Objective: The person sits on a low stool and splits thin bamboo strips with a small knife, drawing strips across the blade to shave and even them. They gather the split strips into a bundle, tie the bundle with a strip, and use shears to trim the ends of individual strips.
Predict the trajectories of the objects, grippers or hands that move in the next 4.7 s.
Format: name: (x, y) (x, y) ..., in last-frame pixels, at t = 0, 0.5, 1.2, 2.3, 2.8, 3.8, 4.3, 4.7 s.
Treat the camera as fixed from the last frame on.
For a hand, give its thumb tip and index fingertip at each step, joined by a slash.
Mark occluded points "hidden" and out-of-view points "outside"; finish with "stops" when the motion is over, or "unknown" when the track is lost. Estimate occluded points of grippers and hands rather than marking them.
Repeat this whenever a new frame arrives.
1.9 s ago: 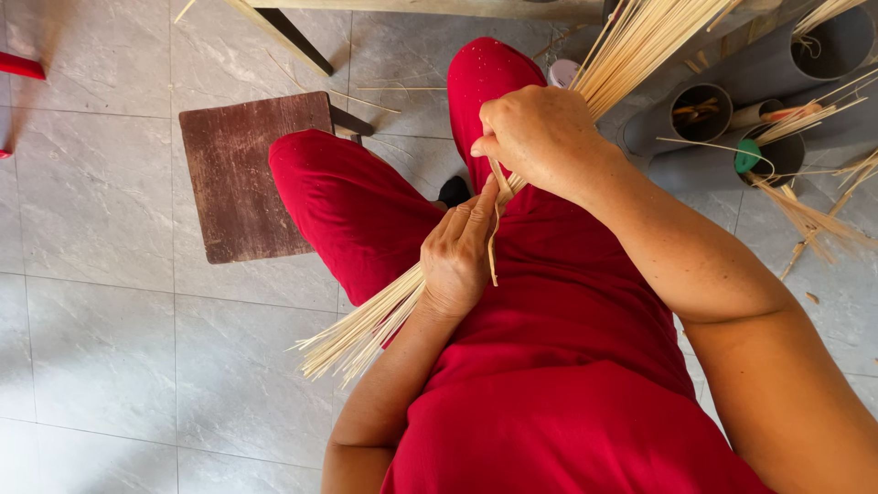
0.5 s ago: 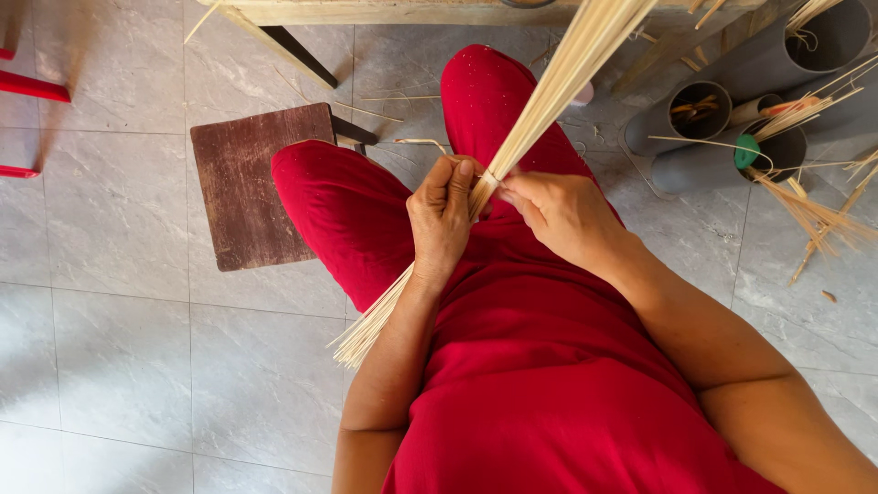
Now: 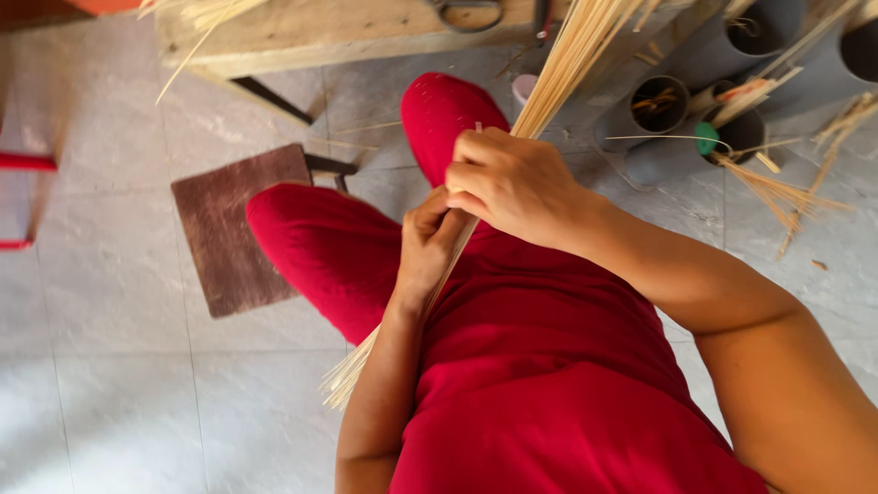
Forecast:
large bundle of bamboo strips: (480, 199) (488, 179) (501, 181) (501, 161) (494, 162) (496, 153) (500, 148) (499, 129)
flat bamboo tying strip: (477, 132) (432, 178) (481, 247) (474, 197) (473, 197) (490, 157) stops
left hand: (468, 203)/(475, 202) (442, 200)/(454, 198) (485, 208)/(490, 205) (484, 183)/(479, 175) (485, 176)/(474, 169) (493, 162)/(489, 167) (497, 158)/(500, 151) (485, 143)/(497, 132)
right hand: (447, 200)/(464, 190) (462, 201)/(470, 182) (488, 194)/(472, 182) (497, 172)/(501, 162) (497, 171)/(496, 161) (497, 154)/(503, 143) (511, 176)/(515, 169) (500, 134)/(486, 118)

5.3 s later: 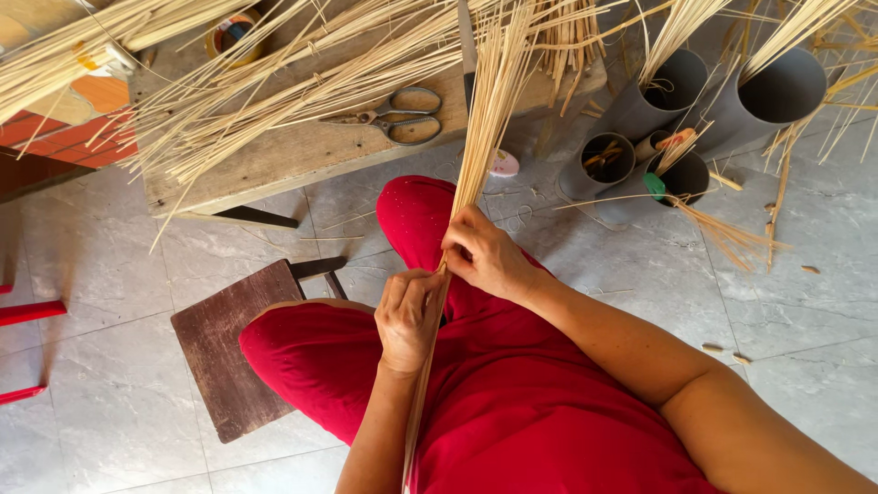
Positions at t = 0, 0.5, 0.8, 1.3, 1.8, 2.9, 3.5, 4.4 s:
large bundle of bamboo strips: (447, 258) (448, 263) (333, 242) (60, 121) (207, 23) hidden (873, 86) (800, 50)
flat bamboo tying strip: (443, 263) (447, 268) (330, 248) (27, 121) (207, 4) hidden hidden hidden
left hand: (439, 279)/(434, 286) (449, 330)/(432, 310) (356, 318)/(369, 301) (349, 285)/(378, 259) (427, 208)/(441, 218) (574, 216)/(571, 216) stops
right hand: (449, 249)/(452, 245) (455, 230)/(456, 221) (424, 310)/(409, 287) (383, 338)/(394, 336) (471, 308)/(456, 265) outside outside (746, 105)/(759, 78)

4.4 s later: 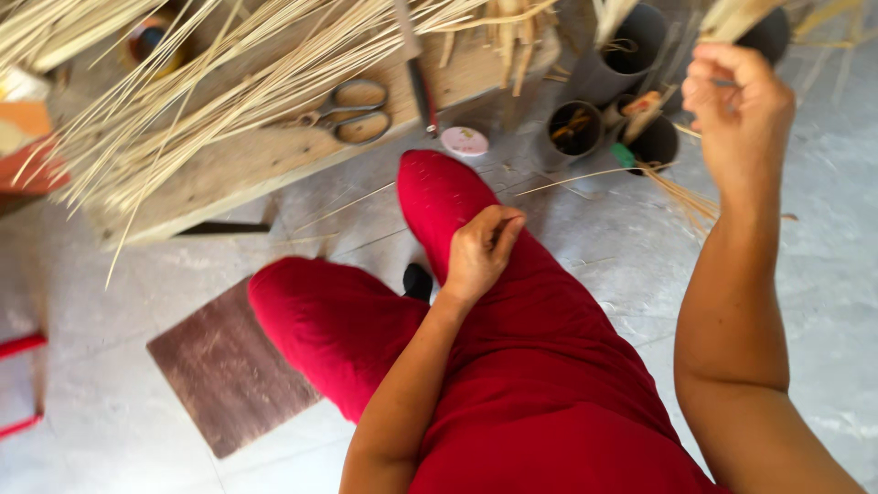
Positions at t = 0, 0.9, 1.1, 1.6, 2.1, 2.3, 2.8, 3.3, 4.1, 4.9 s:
large bundle of bamboo strips: (741, 16) (725, 25) stops
knife with black and red handle: (414, 62) (414, 62) (414, 62) (414, 62) (405, 46) (411, 49) (464, 18) (433, 45) (407, 56) (415, 41)
small tied bundle of bamboo strips: hidden (222, 62) (222, 62) (222, 62) (202, 61) (200, 68) (181, 96) (166, 116) (96, 138) (183, 76)
left hand: (520, 219)/(518, 216) (364, 139)/(355, 127) (419, 187)/(406, 194) (275, 101)/(271, 98) (224, 86)/(224, 88) (217, 88)/(224, 92) (207, 96)/(208, 112) (185, 112)/(200, 135) (136, 143)/(123, 129) (210, 71)/(189, 67)
right hand: (686, 87)/(697, 58) (456, 182)/(449, 158) (468, 195)/(462, 164) (467, 147)/(461, 131) (400, 106)/(388, 73) (421, 105)/(408, 61) (445, 97)/(445, 53) (419, 90)/(419, 86) (404, 86)/(406, 61) (403, 71)/(404, 48)

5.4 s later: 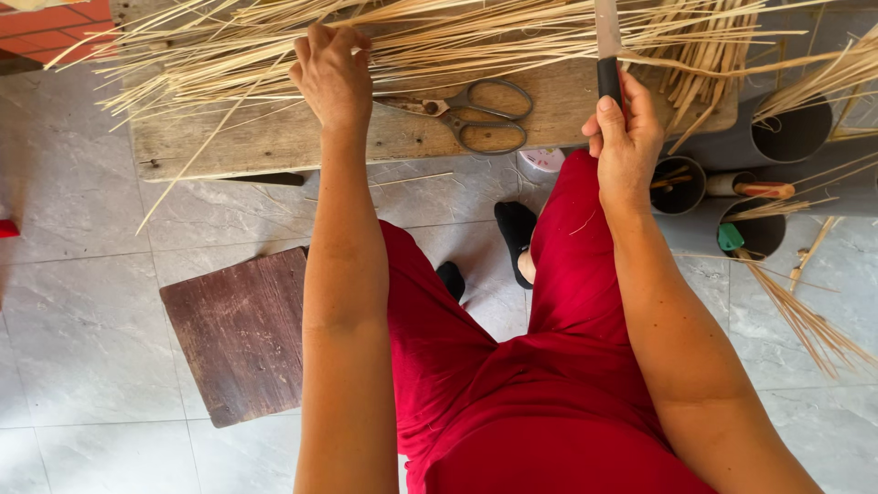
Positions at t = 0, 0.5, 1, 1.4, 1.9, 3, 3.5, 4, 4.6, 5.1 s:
knife with black and red handle: (608, 59) (621, 61) (685, 68) (701, 94) (708, 118) (672, 347) (617, 402) (778, 375) (776, 379) outside
small tied bundle of bamboo strips: (350, 23) (338, 10) (381, 9) (381, 9) hidden hidden hidden hidden hidden hidden
thin bunch of bamboo strips: hidden hidden (387, 55) (296, 54) (293, 137) (552, 316) (549, 382) (493, 408) (468, 416) (364, 418)
few long bamboo strips: hidden hidden hidden hidden hidden hidden hidden hidden (605, 395) (613, 316)
left hand: (366, 44)/(362, 31) (367, 35)/(366, 38) (389, 59)/(380, 45) (281, 46)/(305, 41) (292, 130)/(307, 96) (493, 397)/(504, 377) (512, 428)/(517, 399) (474, 439)/(481, 426) (454, 441)/(460, 433) (356, 445)/(362, 442)
right hand: (605, 95)/(605, 74) (616, 97)/(617, 76) (678, 106)/(669, 90) (691, 133)/(686, 109) (698, 155)/(691, 135) (629, 336)/(604, 310) (561, 389)/(538, 367) (738, 359)/(716, 313) (733, 352)/(709, 345) outside

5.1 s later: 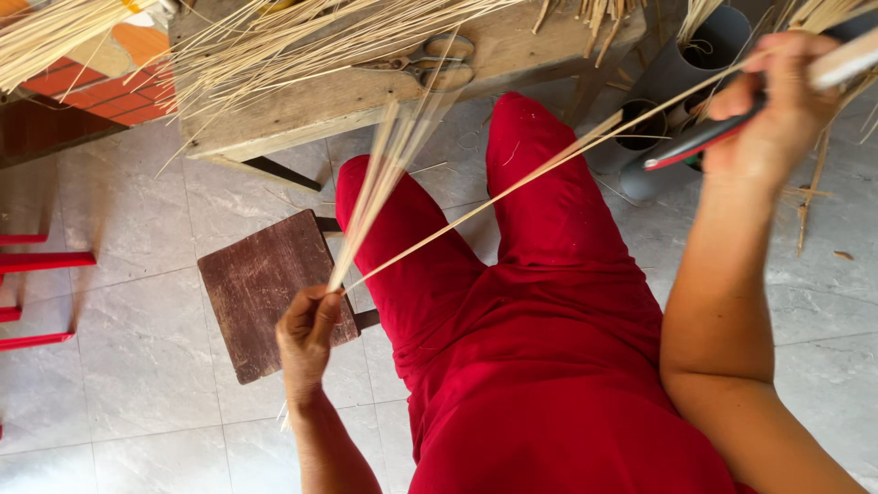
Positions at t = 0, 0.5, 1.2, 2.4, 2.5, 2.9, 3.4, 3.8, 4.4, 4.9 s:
knife with black and red handle: (796, 82) (820, 122) (635, 94) (660, 99) (644, 108) (646, 113) (790, 80) (826, 82) (661, 106) (677, 114)
thin bunch of bamboo strips: (339, 274) (249, 290) (386, 271) (369, 282) (378, 283) (380, 284) (284, 297) (187, 327) (397, 287) (400, 292)
few long bamboo strips: (549, 167) (598, 161) (521, 221) (507, 219) (514, 213) (515, 192) (553, 157) (562, 133) (543, 195) (542, 163)
left hand: (332, 297)/(339, 298) (259, 309)/(267, 311) (381, 290)/(384, 288) (364, 302)/(366, 291) (373, 301)/(375, 291) (375, 300)/(377, 293) (280, 316)/(284, 310) (199, 341)/(206, 338) (391, 306)/(393, 295) (392, 308)/(396, 298)
right hand: (803, 44)/(778, 64) outside/(867, 61) (609, 71)/(590, 45) (627, 90)/(609, 72) (604, 95)/(590, 76) (603, 93)/(594, 97) (780, 40)/(768, 59) (843, 52)/(821, 67) (632, 99)/(604, 74) (646, 100)/(624, 111)

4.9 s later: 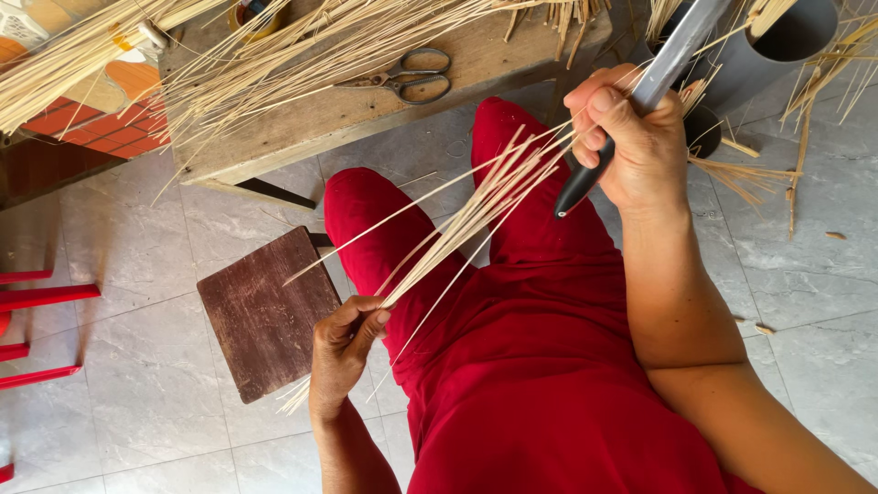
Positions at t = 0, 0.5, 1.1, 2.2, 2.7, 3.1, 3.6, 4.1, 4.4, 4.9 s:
knife with black and red handle: (635, 106) (714, 75) (718, 68) (531, 27) (476, 36) (484, 45) (489, 45) (488, 46) (486, 47) (480, 55)
thin bunch of bamboo strips: (392, 298) (247, 341) (197, 325) (266, 82) (275, 53) (256, 44) (228, 29) (257, 47) outside (407, 147)
few long bamboo strips: (514, 162) (521, 148) (505, 147) hidden hidden hidden hidden hidden hidden hidden
left hand: (386, 314)/(389, 304) (249, 361)/(252, 352) (226, 340)/(240, 330) (290, 59)/(289, 64) outside unknown
right hand: (605, 95)/(587, 106) (700, 39)/(683, 56) (713, 36)/(690, 63) outside (463, 12)/(449, 26) (470, 16)/(457, 30) (475, 18)/(462, 29) (475, 20)/(462, 30) (468, 24)/(455, 33) (454, 52)/(439, 47)

